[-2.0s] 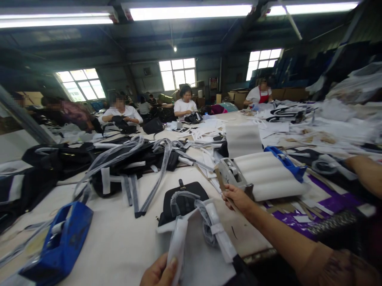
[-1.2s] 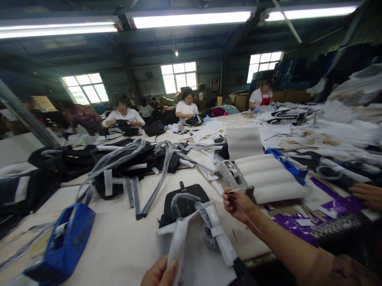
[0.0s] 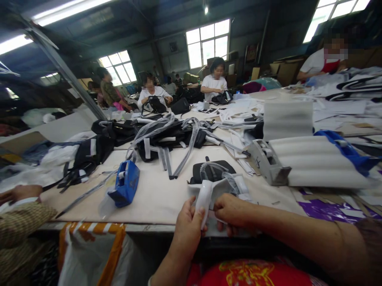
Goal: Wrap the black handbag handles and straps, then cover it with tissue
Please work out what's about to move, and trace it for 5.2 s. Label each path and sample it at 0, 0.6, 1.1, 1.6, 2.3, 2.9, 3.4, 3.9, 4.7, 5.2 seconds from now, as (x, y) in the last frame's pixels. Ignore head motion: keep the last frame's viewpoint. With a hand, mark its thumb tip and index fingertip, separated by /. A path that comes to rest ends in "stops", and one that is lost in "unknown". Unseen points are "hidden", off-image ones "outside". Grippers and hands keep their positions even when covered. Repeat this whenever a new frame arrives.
black handbag with wrapped straps: (221, 211) (214, 205) (213, 202) (214, 203) (217, 212) (216, 217) (217, 219) (218, 220) (214, 211) (221, 208)
white paper strip: (211, 213) (215, 226) (202, 214) (193, 209) (195, 211) (196, 213) (198, 213) (200, 216) (201, 219) (205, 211)
left hand: (203, 207)/(196, 198) (201, 217)/(190, 200) (202, 212)/(200, 213) (202, 211)/(205, 217) (204, 214)/(206, 217) (204, 219)/(208, 220) (208, 218)/(210, 221) (208, 220)/(212, 220) (207, 216)/(210, 223) (208, 210)/(209, 215)
right hand: (216, 219)/(216, 223) (202, 212)/(203, 213) (206, 217)/(208, 222) (204, 214)/(210, 219) (211, 216)/(212, 223) (202, 214)/(201, 219) (202, 212)/(199, 211) (203, 214)/(205, 216) (209, 221)/(205, 221) (283, 150)/(282, 145)

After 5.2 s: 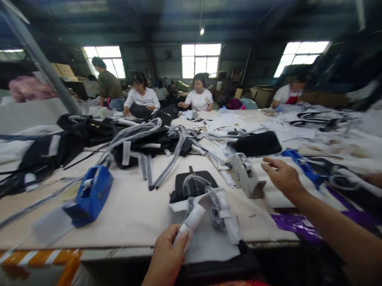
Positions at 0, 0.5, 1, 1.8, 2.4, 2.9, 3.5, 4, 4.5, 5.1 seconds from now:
black handbag with wrapped straps: (203, 226) hidden hidden (194, 230) (194, 228) (195, 228) (198, 230) (199, 232) (200, 232) (209, 239)
right hand: (262, 167)/(261, 162) (261, 176)/(265, 180) (267, 192)/(266, 196) (187, 235)/(192, 247) (185, 232)/(191, 241) (188, 237)/(191, 241) (188, 235)/(196, 234) (188, 234)/(194, 241) (209, 232)/(202, 225) (227, 220)/(224, 213)

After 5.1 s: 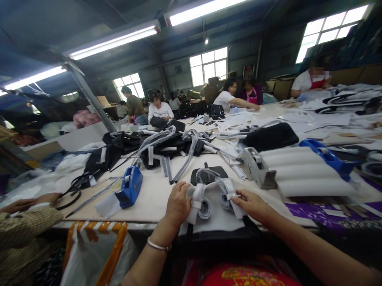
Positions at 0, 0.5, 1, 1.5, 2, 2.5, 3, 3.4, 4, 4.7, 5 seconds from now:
black handbag with wrapped straps: (216, 213) (213, 208) (212, 204) (212, 205) (212, 208) (213, 204) (213, 208) (213, 205) (211, 210) (218, 212) (217, 215)
white paper strip: (196, 204) (195, 202) (195, 206) (195, 206) (195, 206) (195, 206) (195, 206) (195, 206) (195, 206) (204, 194) (198, 215)
white foam wrapping sheet: (217, 213) (213, 207) (212, 208) (212, 209) (213, 213) (214, 211) (213, 212) (213, 208) (211, 211) (219, 197) (217, 209)
left hand: (188, 197)/(191, 185) (194, 183)/(192, 189) (191, 185)/(193, 179) (191, 188)/(194, 179) (199, 175)/(198, 176) (205, 171)/(207, 169) (199, 176)/(197, 180) (201, 201)/(200, 186) (181, 214)/(178, 215) (194, 211)/(204, 213) (196, 232)/(198, 222)
right hand: (231, 198)/(230, 195) (221, 186)/(220, 180) (230, 175)/(226, 173) (231, 180)/(226, 176) (224, 188)/(220, 182) (215, 171)/(212, 169) (214, 171)/(213, 173) (229, 186)/(227, 180) (241, 211)/(235, 196) (228, 251)/(204, 210) (210, 249)/(195, 237)

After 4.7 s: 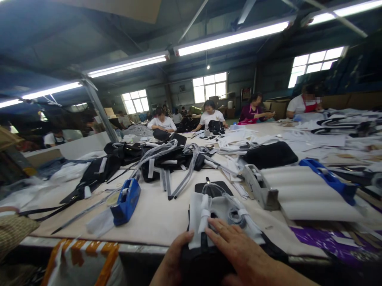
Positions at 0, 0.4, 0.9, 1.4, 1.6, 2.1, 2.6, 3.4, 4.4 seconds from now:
black handbag with wrapped straps: (220, 234) (219, 238) (204, 208) (223, 228) (222, 226) (219, 229) (218, 228) (219, 225) (219, 225)
white paper strip: (205, 213) (198, 237) hidden hidden hidden hidden hidden hidden hidden
white foam wrapping sheet: (221, 216) (218, 231) hidden hidden hidden hidden hidden hidden hidden
left hand: (194, 232)/(204, 234) (196, 258)/(199, 245) (210, 187)/(213, 180) (238, 217)/(241, 211) (196, 195)/(195, 194) (190, 207)/(188, 208) (208, 202)/(207, 201) (211, 207)/(210, 206) (144, 222)/(149, 221)
right hand: (232, 282)/(205, 231) (212, 280)/(195, 263) (219, 237)/(224, 201) (277, 252)/(281, 265) (264, 217)/(262, 223) (230, 206)/(227, 202) (230, 207)/(226, 200) (231, 206)/(227, 200) (228, 202)/(228, 201)

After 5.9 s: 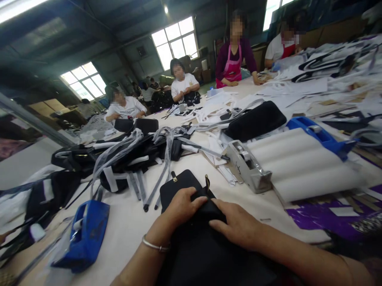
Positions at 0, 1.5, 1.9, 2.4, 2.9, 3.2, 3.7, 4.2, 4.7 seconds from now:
black handbag with wrapped straps: (206, 238) (199, 249) (196, 251) (197, 256) (197, 259) (195, 257) (196, 255) (186, 249) (184, 234)
left hand: (206, 197)/(197, 203) (155, 218)/(156, 220) (157, 231)/(157, 242) (158, 233)/(156, 235) (155, 237)/(157, 230) (207, 255)/(197, 217) (203, 260)/(180, 216) (197, 265)/(176, 220) (172, 193)/(165, 188)
right hand: (214, 221)/(210, 208) (204, 204)/(207, 206) (202, 207)/(209, 208) (202, 208)/(209, 211) (203, 207)/(209, 211) (204, 206)/(208, 209) (203, 209)/(205, 199) (198, 282)/(183, 222) (196, 277)/(179, 226)

